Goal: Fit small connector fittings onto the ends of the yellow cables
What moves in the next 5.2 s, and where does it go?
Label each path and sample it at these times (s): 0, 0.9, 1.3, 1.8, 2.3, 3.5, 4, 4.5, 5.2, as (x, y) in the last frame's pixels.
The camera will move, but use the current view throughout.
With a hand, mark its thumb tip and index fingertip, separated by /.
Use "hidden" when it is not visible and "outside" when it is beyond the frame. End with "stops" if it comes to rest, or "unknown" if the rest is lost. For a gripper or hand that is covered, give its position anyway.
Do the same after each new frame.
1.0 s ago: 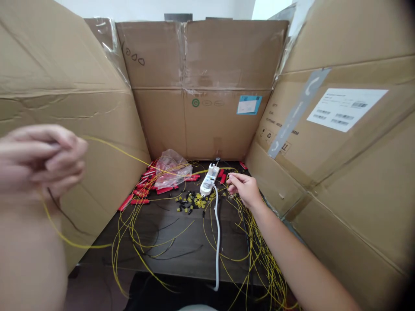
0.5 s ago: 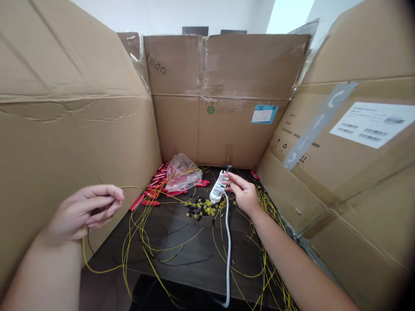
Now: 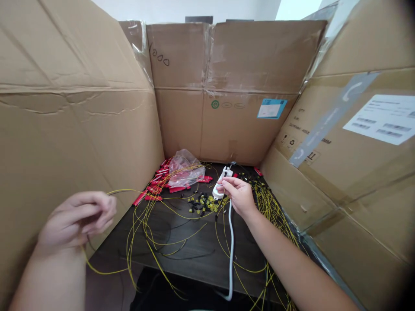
thin yellow cable: (143, 194) (173, 190) (150, 181) (178, 194) (182, 195) (194, 231) (197, 231) (201, 228) (201, 227)
left hand: (97, 208)/(107, 207) (157, 189)/(160, 190) (190, 189)/(190, 186) (214, 197)/(214, 199) (216, 200)/(216, 204) stops
right hand: (222, 181)/(222, 179) (223, 180)/(225, 178) (217, 188)/(218, 190) (212, 199)/(212, 202) (213, 202)/(212, 204) (215, 200)/(215, 205) (216, 199)/(216, 204) (218, 198)/(218, 204) (214, 200)/(214, 204)

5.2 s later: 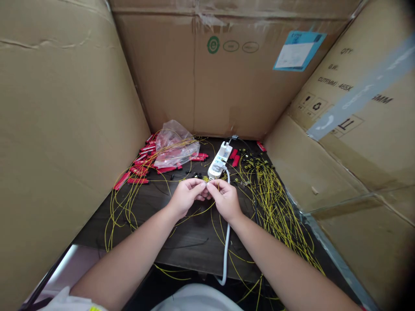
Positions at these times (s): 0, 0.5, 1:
thin yellow cable: (191, 216) (207, 178) (217, 111)
left hand: (208, 184)/(208, 186) (205, 175)/(203, 179) (168, 121)/(167, 128)
right hand: (207, 184)/(207, 188) (219, 166)/(219, 173) (291, 91)/(292, 98)

